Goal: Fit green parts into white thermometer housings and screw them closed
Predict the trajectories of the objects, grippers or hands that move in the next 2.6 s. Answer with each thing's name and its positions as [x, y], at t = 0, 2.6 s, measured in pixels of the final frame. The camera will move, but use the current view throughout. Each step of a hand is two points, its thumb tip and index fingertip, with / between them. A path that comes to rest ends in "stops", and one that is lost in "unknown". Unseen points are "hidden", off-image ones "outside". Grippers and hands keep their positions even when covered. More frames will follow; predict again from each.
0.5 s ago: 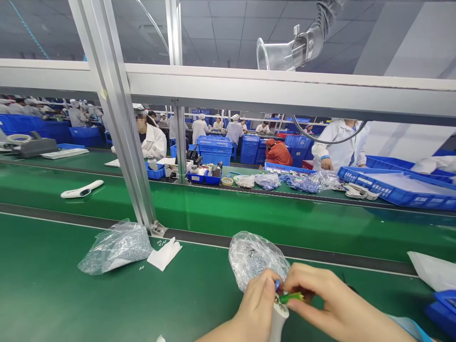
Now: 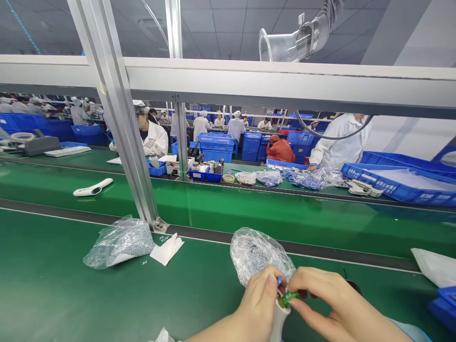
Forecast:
left hand: [271, 268]/[283, 294] outside/[283, 322]
right hand: [293, 296]/[292, 302] [276, 285]/[264, 279]

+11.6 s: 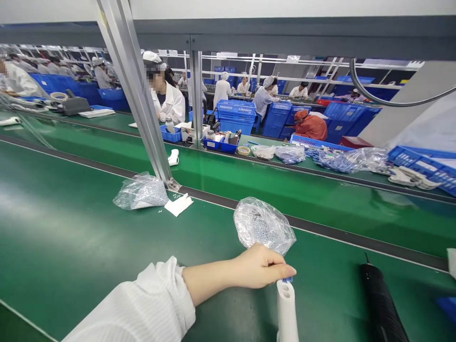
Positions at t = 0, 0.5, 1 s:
white thermometer housing with blue cap: [286, 312] [283, 307] [299, 320]
left hand: [293, 272]/[275, 282] [288, 267]/[267, 275] [309, 284]/[299, 296]

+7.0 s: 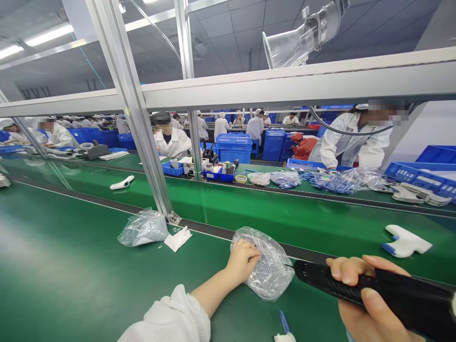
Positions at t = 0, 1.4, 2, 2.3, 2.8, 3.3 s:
black electric screwdriver: [378, 290] hidden [350, 308] [345, 306] [348, 311] [360, 328]
left hand: [259, 257]/[264, 257] [262, 296]/[275, 280] [258, 278]/[263, 279] [262, 287]/[263, 291] [265, 285]/[264, 285] [270, 287]/[270, 292]

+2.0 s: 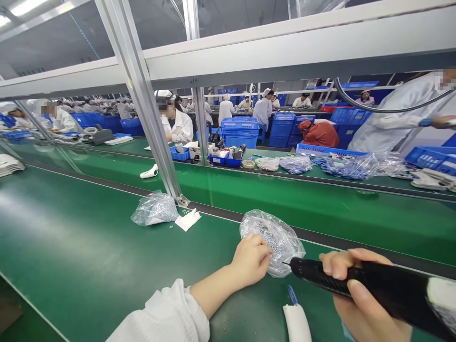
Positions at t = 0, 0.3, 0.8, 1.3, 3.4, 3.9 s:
white thermometer housing with blue cap: [296, 322] [296, 322] [296, 322] [296, 322] [289, 331] outside
left hand: [267, 256]/[272, 256] [270, 263]/[270, 267] [273, 262]/[271, 262] [280, 264]/[280, 269] outside [293, 319]/[292, 303]
right hand: [352, 276]/[352, 253] [349, 276]/[350, 254] [362, 285]/[360, 260] [413, 314]/[400, 280] [274, 268]/[276, 258] [312, 276]/[304, 253]

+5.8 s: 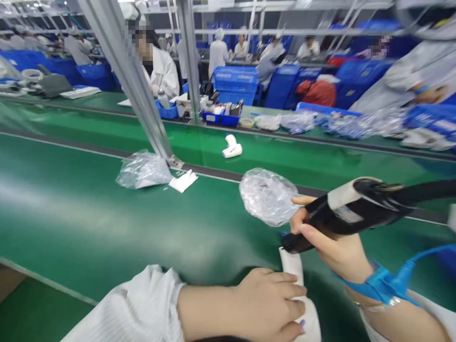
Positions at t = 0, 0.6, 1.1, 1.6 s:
white thermometer housing with blue cap: [299, 294] hidden hidden [325, 231]
left hand: [303, 338]/[300, 315] [288, 263]/[301, 244] unknown
right hand: [307, 224]/[298, 204] [415, 262]/[376, 242] unknown

